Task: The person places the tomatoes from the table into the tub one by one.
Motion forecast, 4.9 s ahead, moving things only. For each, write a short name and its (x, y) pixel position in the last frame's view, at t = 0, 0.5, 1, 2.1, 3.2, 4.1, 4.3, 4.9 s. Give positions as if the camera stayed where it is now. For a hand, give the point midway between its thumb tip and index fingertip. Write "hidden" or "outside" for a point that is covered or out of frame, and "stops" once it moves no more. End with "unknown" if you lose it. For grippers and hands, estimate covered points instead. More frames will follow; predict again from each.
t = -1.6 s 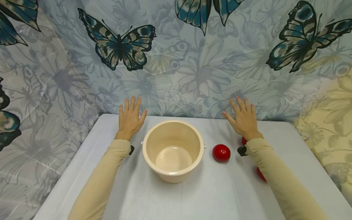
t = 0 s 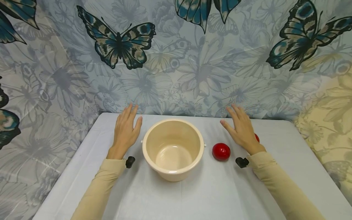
left hand: (143, 112) (145, 115) (147, 119) (157, 129) (157, 134) stops
right hand: (229, 114) (228, 119) (223, 125) (217, 143) (217, 150) (218, 151) (219, 151) (219, 145)

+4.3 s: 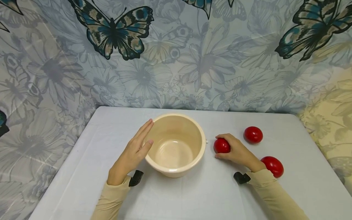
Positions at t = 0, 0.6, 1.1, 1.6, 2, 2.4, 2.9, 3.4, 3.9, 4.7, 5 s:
red tomato: (222, 146) (223, 142) (224, 134) (223, 131) (221, 130) (213, 130) (201, 134) (191, 139) (184, 141) (178, 143) (178, 145)
right hand: (221, 147) (222, 141) (224, 135) (222, 132) (221, 131) (211, 133) (200, 138) (191, 141) (184, 144) (180, 147) (180, 147)

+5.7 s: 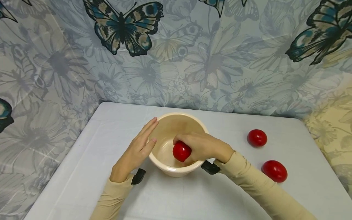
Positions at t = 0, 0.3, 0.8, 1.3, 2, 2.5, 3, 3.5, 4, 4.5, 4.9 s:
red tomato: (182, 151) (182, 153) (181, 155) (171, 145) stops
right hand: (184, 155) (184, 157) (183, 158) (183, 157) (181, 154) (179, 151) (183, 146) (190, 141) (202, 134) (214, 130) (219, 130)

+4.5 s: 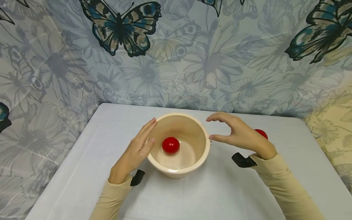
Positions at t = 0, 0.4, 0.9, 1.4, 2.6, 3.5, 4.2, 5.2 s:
red tomato: (261, 134) (261, 134) (261, 134) (261, 134) (261, 134) (261, 134) (252, 136) (248, 133)
right hand: (213, 131) (218, 131) (223, 132) (232, 130) (247, 131) (254, 136) (253, 140) (250, 135)

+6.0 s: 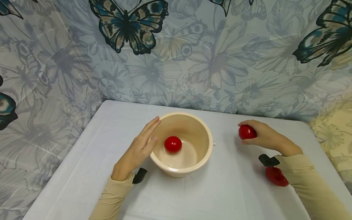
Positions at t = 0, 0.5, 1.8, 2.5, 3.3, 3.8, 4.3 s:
red tomato: (247, 133) (243, 133) (240, 129) (235, 125) (224, 127) (216, 129) (211, 133)
right hand: (245, 134) (240, 135) (236, 132) (231, 128) (220, 129) (213, 132) (208, 137)

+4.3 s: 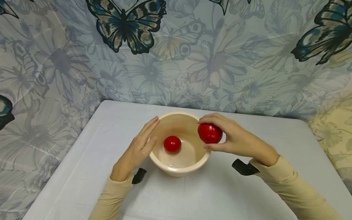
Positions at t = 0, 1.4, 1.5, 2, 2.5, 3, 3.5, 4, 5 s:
red tomato: (210, 133) (192, 139) (190, 140) (187, 142) (184, 144) (185, 147) (185, 148) (187, 151) (188, 152)
right hand: (207, 137) (191, 142) (189, 143) (185, 145) (184, 147) (186, 151) (186, 152) (185, 152) (188, 134)

